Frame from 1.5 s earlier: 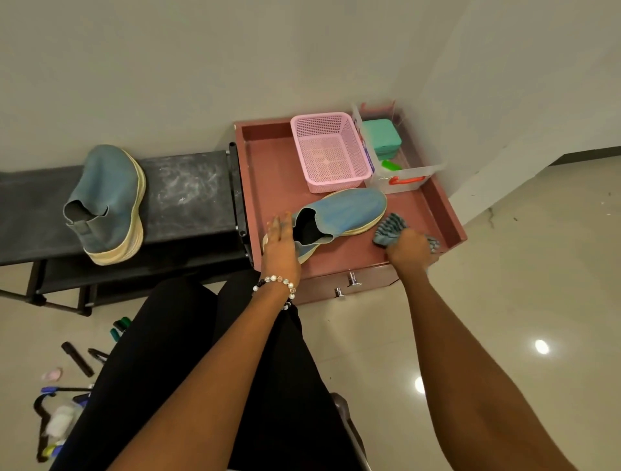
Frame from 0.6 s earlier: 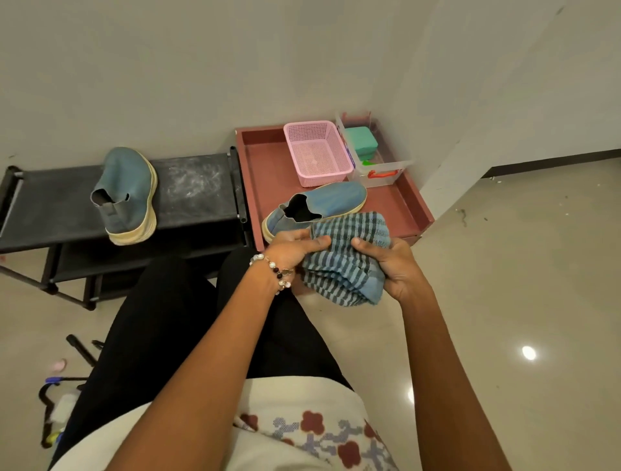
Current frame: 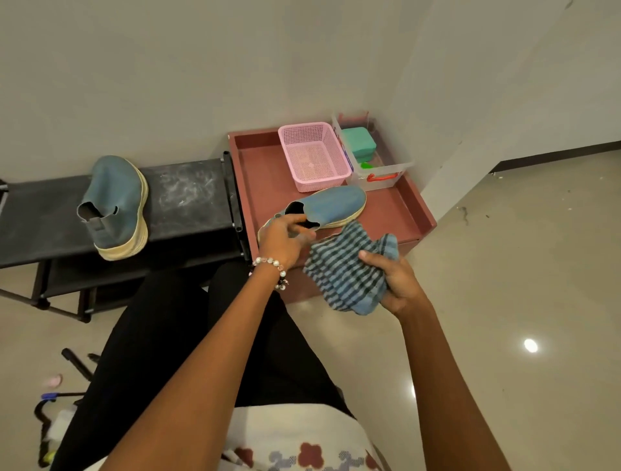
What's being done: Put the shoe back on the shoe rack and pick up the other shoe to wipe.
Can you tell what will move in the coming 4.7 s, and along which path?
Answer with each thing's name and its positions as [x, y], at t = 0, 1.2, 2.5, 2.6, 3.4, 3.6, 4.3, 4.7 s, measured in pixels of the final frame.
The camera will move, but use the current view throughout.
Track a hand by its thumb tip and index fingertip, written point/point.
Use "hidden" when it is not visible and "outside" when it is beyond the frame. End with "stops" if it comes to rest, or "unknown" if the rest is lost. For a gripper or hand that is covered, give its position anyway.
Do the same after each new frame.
blue striped cloth: [349, 268] [319, 227] [310, 224] [295, 226] [304, 231] [291, 231] stops
left hand: [313, 235]/[305, 217] [283, 228]/[275, 200] [283, 257]/[272, 195] [274, 245]/[273, 195] [281, 257]/[277, 193] [265, 239]/[277, 192] [271, 234]/[278, 193] [271, 240]/[280, 195]
right hand: [356, 257]/[355, 252] [330, 261]/[324, 233] [300, 238]/[306, 229] [282, 241]/[286, 241] [308, 246]/[302, 233] [283, 252]/[282, 246] [287, 256]/[289, 243] [296, 251]/[292, 237]

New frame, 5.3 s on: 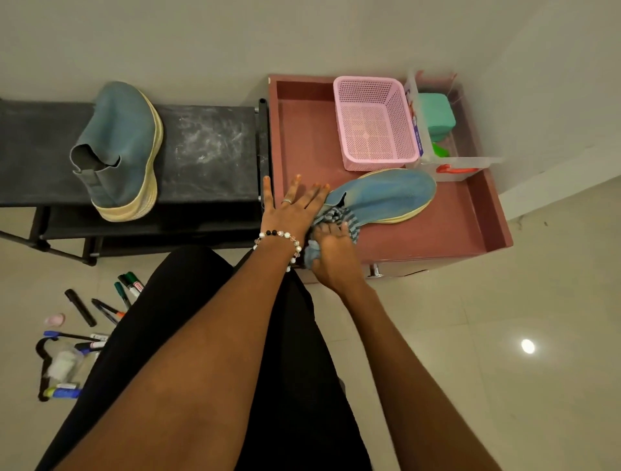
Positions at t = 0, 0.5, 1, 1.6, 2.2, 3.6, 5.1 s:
blue striped cloth: [333, 224] [332, 238] [342, 234] [393, 260] [335, 229] [345, 229] [386, 244]
left hand: [303, 216]/[326, 177] [301, 219]/[326, 177] [295, 218]/[327, 175] [307, 251]/[323, 176] [312, 244]/[325, 175] [306, 250]/[324, 175] [308, 229]/[327, 176]
right hand: [313, 248]/[316, 243] [330, 264]/[322, 242] [341, 257]/[332, 237] [405, 263]/[412, 248] [341, 251]/[331, 234] [348, 252]/[339, 225] [403, 235]/[390, 230]

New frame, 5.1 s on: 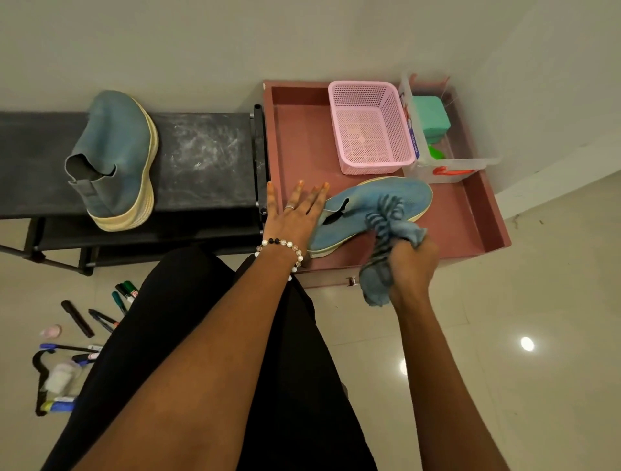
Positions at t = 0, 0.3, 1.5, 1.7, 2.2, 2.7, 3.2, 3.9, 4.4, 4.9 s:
blue striped cloth: [385, 248] [342, 229] [356, 227] [339, 238] [343, 239] [357, 233] [385, 245] [366, 225] [381, 231] [363, 233]
left hand: [307, 234]/[325, 181] [321, 226]/[325, 179] [304, 242]/[322, 180] [302, 236]/[322, 180] [303, 242]/[321, 180] [304, 242]/[320, 180] [313, 255]/[326, 182] [298, 253]/[313, 193] [306, 254]/[312, 191] [300, 230]/[317, 190]
right hand: [403, 238]/[389, 233] [321, 263]/[323, 246] [345, 241]/[344, 230] [333, 263]/[324, 246] [349, 265]/[333, 236] [360, 255]/[346, 226] [391, 238]/[388, 230] [366, 263]/[350, 235] [371, 262]/[367, 235] [350, 256]/[342, 232]

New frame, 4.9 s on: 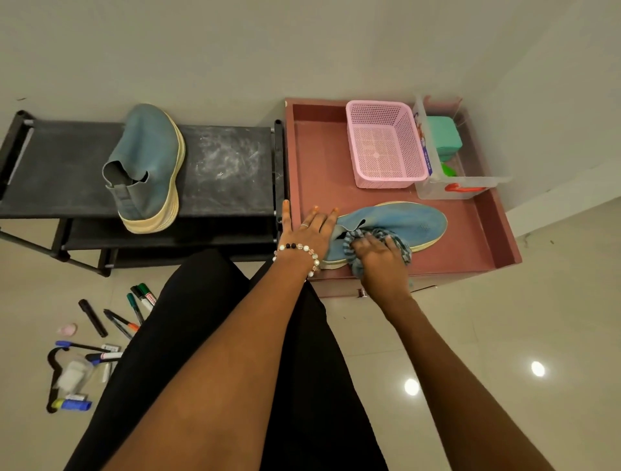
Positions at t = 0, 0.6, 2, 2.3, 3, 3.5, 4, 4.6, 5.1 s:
blue striped cloth: [376, 245] [360, 250] [356, 257] [363, 253] [362, 256] [368, 256] [365, 257] [376, 249] [371, 252]
right hand: [364, 266]/[357, 243] [336, 281]/[334, 257] [350, 278]/[340, 262] [334, 263]/[339, 238] [363, 276]/[351, 250] [363, 286]/[352, 250] [361, 281]/[349, 252] [351, 258]/[354, 233] [345, 266]/[346, 242]

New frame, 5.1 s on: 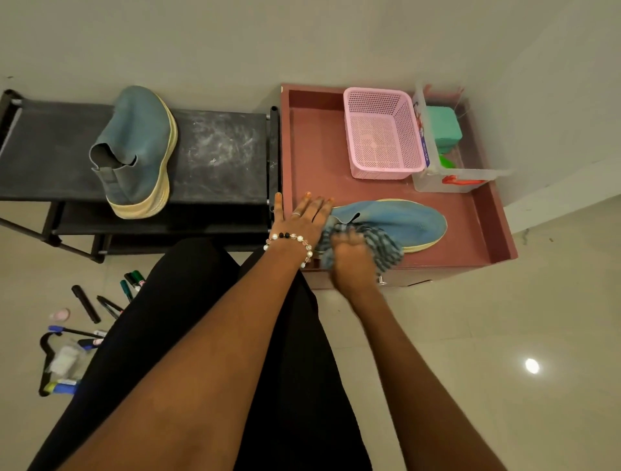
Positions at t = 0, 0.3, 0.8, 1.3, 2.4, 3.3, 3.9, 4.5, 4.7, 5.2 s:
blue striped cloth: [364, 244] [376, 242] [403, 257] [382, 242] [371, 246] [405, 246] [404, 248] [391, 250] [371, 245] [370, 247]
left hand: [305, 227]/[329, 192] [308, 240]/[329, 192] [316, 226]/[332, 190] [340, 230]/[352, 197] [336, 232]/[344, 197] [340, 247]/[343, 198] [338, 244]/[342, 198] [334, 234]/[344, 197] [336, 237]/[343, 198] [335, 230]/[345, 198]
right hand: [337, 257]/[339, 233] [368, 261]/[360, 234] [409, 250]/[390, 249] [359, 264]/[359, 234] [344, 269]/[350, 244] [392, 273]/[390, 246] [389, 265]/[393, 240] [366, 268]/[376, 242] [367, 277]/[359, 242] [345, 269]/[346, 242]

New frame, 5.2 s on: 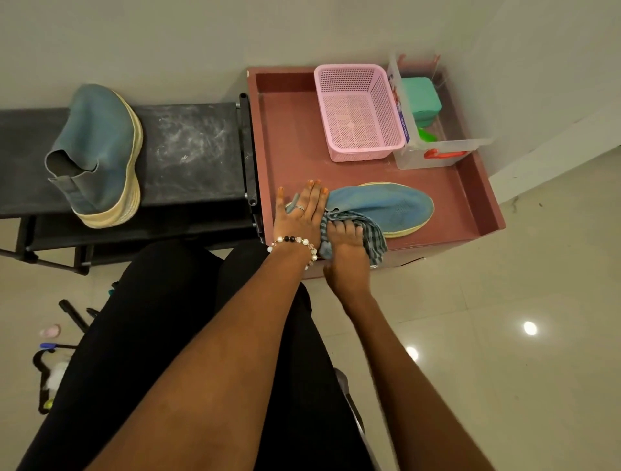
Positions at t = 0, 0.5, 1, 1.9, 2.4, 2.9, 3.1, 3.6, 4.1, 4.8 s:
blue striped cloth: [354, 232] [376, 234] [421, 226] [418, 232] [419, 227] [373, 237] [430, 230] [393, 236] [373, 235] [374, 234]
left hand: [316, 218]/[323, 184] [318, 224]/[323, 183] [324, 236]/[323, 184] [323, 237]/[322, 184] [324, 238]/[323, 184] [323, 234]/[323, 184] [325, 240]/[323, 183] [324, 239]/[323, 184] [322, 230]/[324, 183] [323, 231]/[323, 183]
right hand: [331, 257]/[330, 229] [351, 250]/[361, 223] [415, 248]/[409, 229] [390, 261]/[398, 229] [415, 257]/[414, 225] [373, 254]/[370, 224] [421, 261]/[416, 228] [401, 254]/[391, 228] [363, 250]/[361, 220] [368, 253]/[367, 222]

